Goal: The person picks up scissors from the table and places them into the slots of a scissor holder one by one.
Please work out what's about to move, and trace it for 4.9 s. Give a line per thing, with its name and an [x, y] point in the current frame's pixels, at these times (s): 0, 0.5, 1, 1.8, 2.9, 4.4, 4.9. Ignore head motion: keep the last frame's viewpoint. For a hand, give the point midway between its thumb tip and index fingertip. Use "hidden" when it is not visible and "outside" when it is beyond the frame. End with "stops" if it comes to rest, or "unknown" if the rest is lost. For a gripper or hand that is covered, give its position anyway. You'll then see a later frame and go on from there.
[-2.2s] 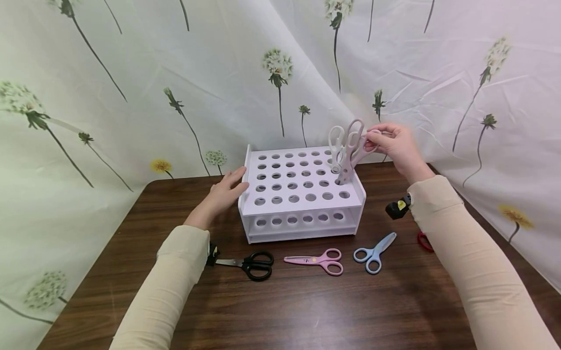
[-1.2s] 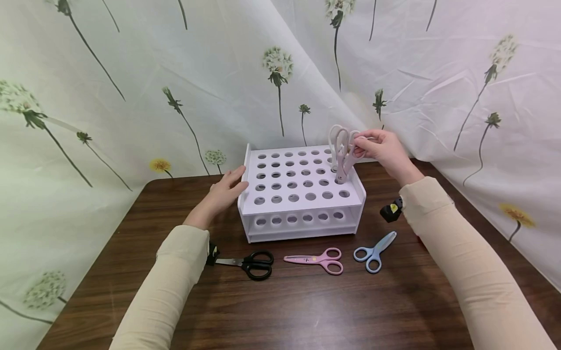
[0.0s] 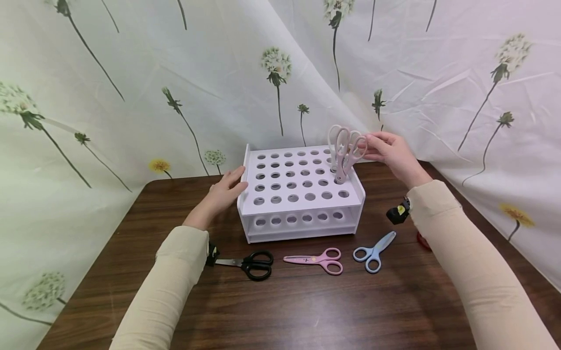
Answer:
right hand: [351, 139] [360, 142] [372, 148] [398, 163] [407, 180] [412, 207] [412, 216]

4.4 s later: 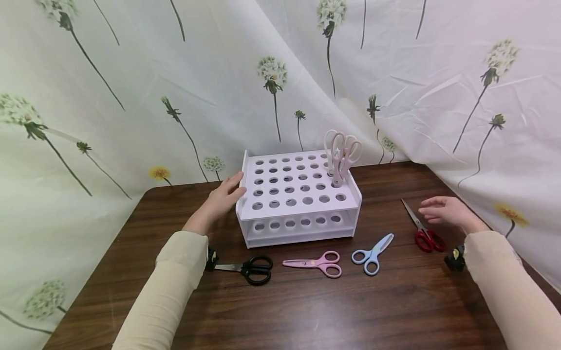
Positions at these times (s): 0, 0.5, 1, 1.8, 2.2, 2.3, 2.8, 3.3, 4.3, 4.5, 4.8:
red-handled scissors: [419, 227] [419, 227] [420, 228] [417, 227] [415, 225] [414, 224] [413, 215] [412, 205] [416, 177] [414, 173] [411, 168]
right hand: [408, 208] [408, 217] [407, 224] [407, 233] [405, 229] [404, 227] [402, 217] [402, 206] [412, 182] [411, 179] [410, 174]

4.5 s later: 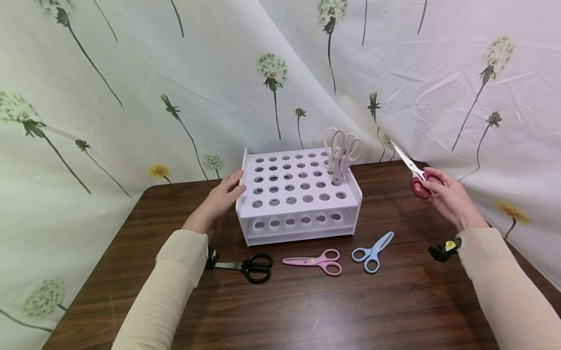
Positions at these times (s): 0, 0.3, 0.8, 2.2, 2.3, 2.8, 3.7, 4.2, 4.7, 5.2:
red-handled scissors: [415, 170] [412, 164] [409, 160] [387, 160] [385, 161] [383, 164] [382, 170] [379, 170] [377, 169] [372, 168]
right hand: [411, 176] [410, 171] [406, 164] [394, 157] [394, 157] [391, 157] [386, 157] [385, 156] [382, 153] [379, 151]

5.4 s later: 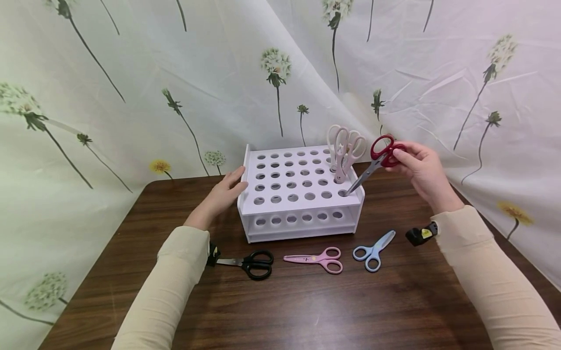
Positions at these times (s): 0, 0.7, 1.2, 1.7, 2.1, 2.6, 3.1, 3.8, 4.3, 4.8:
red-handled scissors: [373, 167] [364, 171] [359, 173] [355, 177] [352, 180] [344, 182] stops
right hand: [380, 149] [369, 153] [362, 158] [355, 162] [351, 165] [353, 166] [355, 169] [362, 180] [363, 191] [365, 200]

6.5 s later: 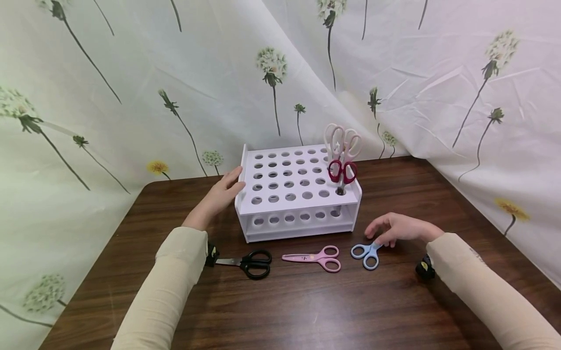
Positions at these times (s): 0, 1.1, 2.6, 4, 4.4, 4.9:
light blue scissors: [373, 249] [373, 247] [360, 228] [348, 199] [346, 183] [340, 173]
right hand: [359, 240] [365, 244] [354, 231] [339, 206] [336, 190] [333, 176]

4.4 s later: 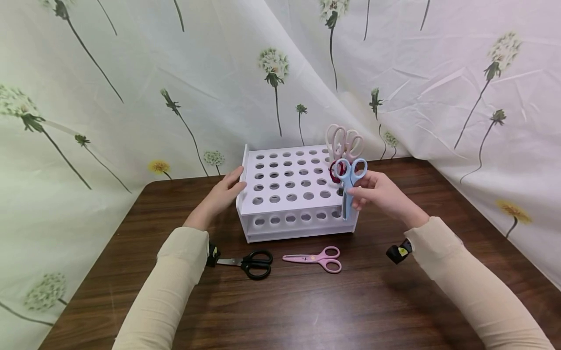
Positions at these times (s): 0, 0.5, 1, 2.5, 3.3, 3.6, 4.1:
light blue scissors: [348, 184] [342, 174] [338, 173] [329, 188] [325, 192] stops
right hand: [338, 191] [335, 177] [329, 176] [320, 180] [321, 183] [322, 179] [327, 177]

